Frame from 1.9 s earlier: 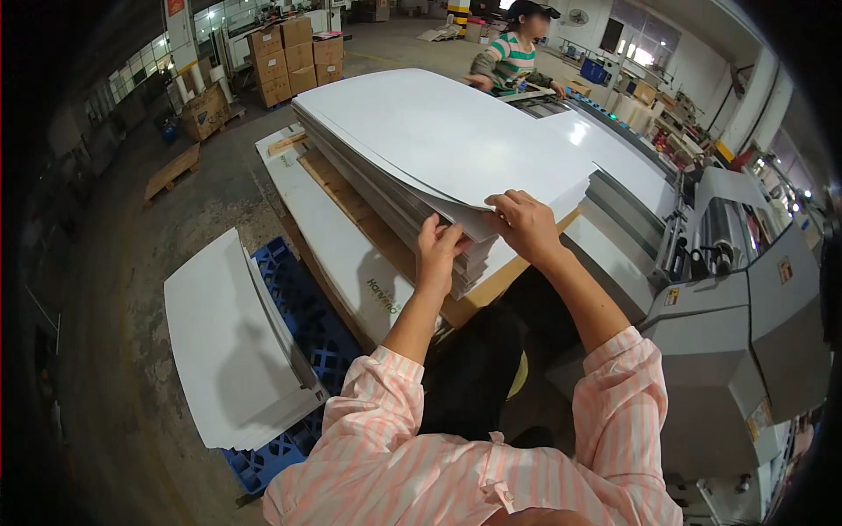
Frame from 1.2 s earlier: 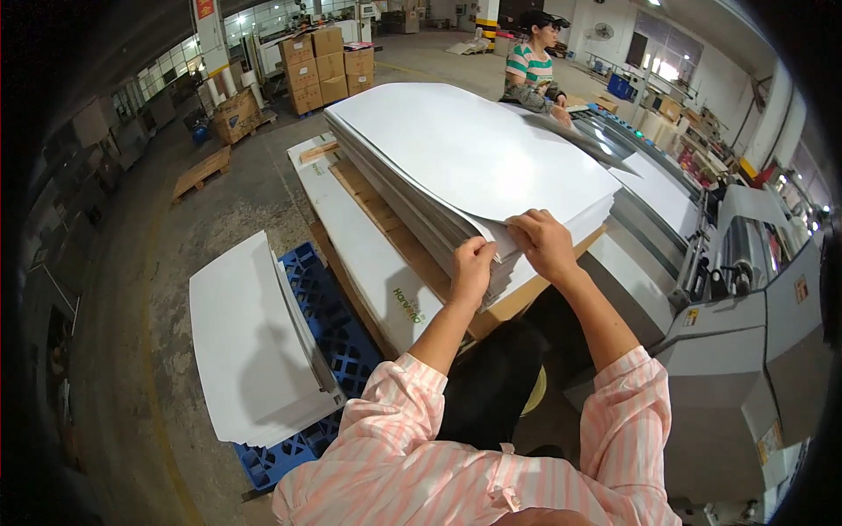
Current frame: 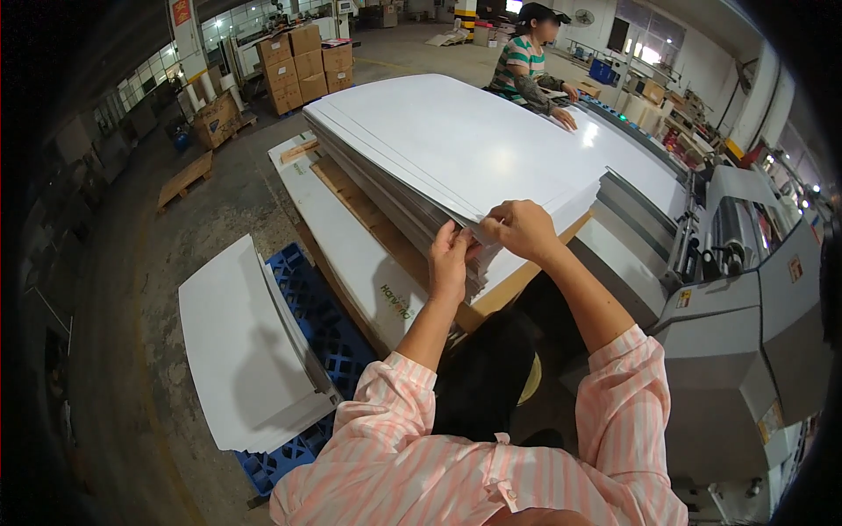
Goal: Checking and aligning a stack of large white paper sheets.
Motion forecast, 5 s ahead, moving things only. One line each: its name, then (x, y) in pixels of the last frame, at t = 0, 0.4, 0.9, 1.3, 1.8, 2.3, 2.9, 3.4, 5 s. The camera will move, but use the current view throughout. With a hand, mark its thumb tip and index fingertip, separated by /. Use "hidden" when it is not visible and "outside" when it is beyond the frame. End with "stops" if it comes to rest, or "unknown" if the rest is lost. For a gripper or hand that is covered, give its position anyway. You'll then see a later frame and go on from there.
bunch of large white paper sheets: (458, 142) (453, 136) (453, 142) (463, 127) (455, 144) (451, 141) (455, 141) (459, 125) (453, 140)
left hand: (465, 229)/(466, 220) (471, 223)/(448, 214) (476, 233)/(480, 235) (471, 232)/(457, 214) (463, 231)/(461, 220) (465, 225)/(443, 216) (474, 231)/(479, 237) (478, 241)/(477, 224) (473, 237)/(476, 247)
right hand: (485, 226)/(492, 226) (494, 210)/(498, 204) (493, 226)/(490, 216) (504, 189)/(503, 186) (488, 230)/(494, 228) (492, 222)/(493, 211) (497, 218)/(495, 212) (507, 186)/(505, 184) (489, 226)/(485, 216)

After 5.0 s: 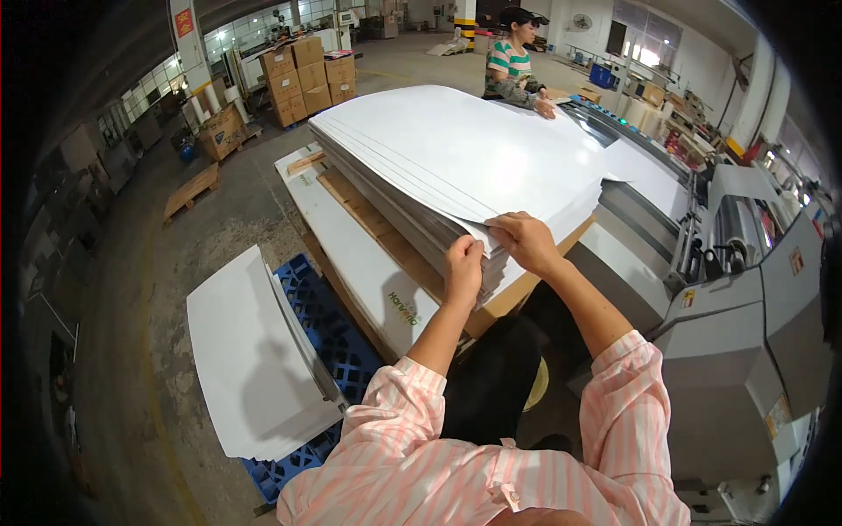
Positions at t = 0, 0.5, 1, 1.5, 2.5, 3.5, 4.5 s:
left hand: (481, 243)/(484, 253) (483, 245)/(476, 228) (450, 232)/(456, 224) (472, 237)/(455, 225) (485, 243)/(486, 252) (473, 239)/(477, 226) (471, 237)/(441, 226)
right hand: (497, 232)/(492, 223) (500, 195)/(500, 192) (489, 236)/(499, 238) (491, 227)/(496, 231) (491, 226)/(488, 222) (500, 235)/(490, 221) (495, 236)/(489, 227)

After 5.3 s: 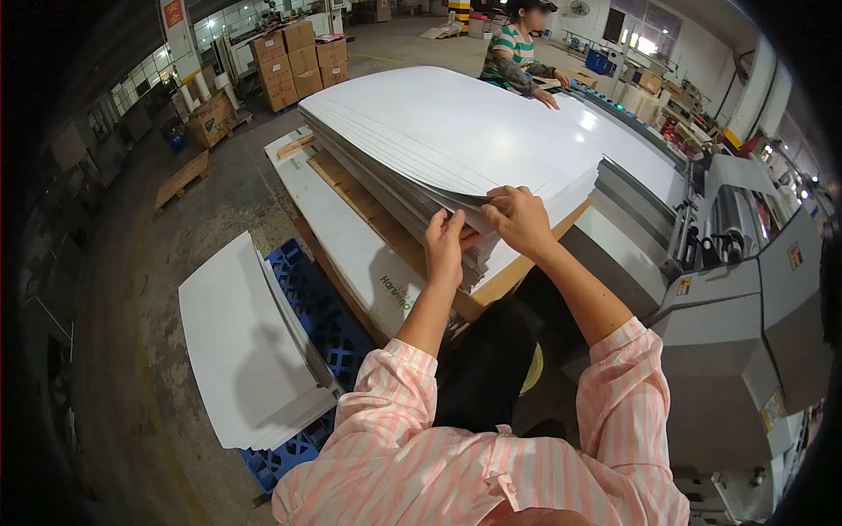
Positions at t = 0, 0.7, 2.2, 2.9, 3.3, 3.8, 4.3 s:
bunch of large white paper sheets: (451, 131) (447, 126) (446, 128) (528, 146) (542, 144) (518, 146) (510, 142)
left hand: (461, 215)/(452, 207) (469, 213)/(474, 219) (455, 219)/(432, 204) (432, 201)/(432, 197) (427, 196)/(429, 198) stops
right hand: (487, 212)/(492, 214) (490, 200)/(495, 196) (491, 217)/(477, 199) (462, 200)/(470, 195) (480, 138)/(479, 149) (455, 212)/(461, 202) (444, 227)/(453, 217)

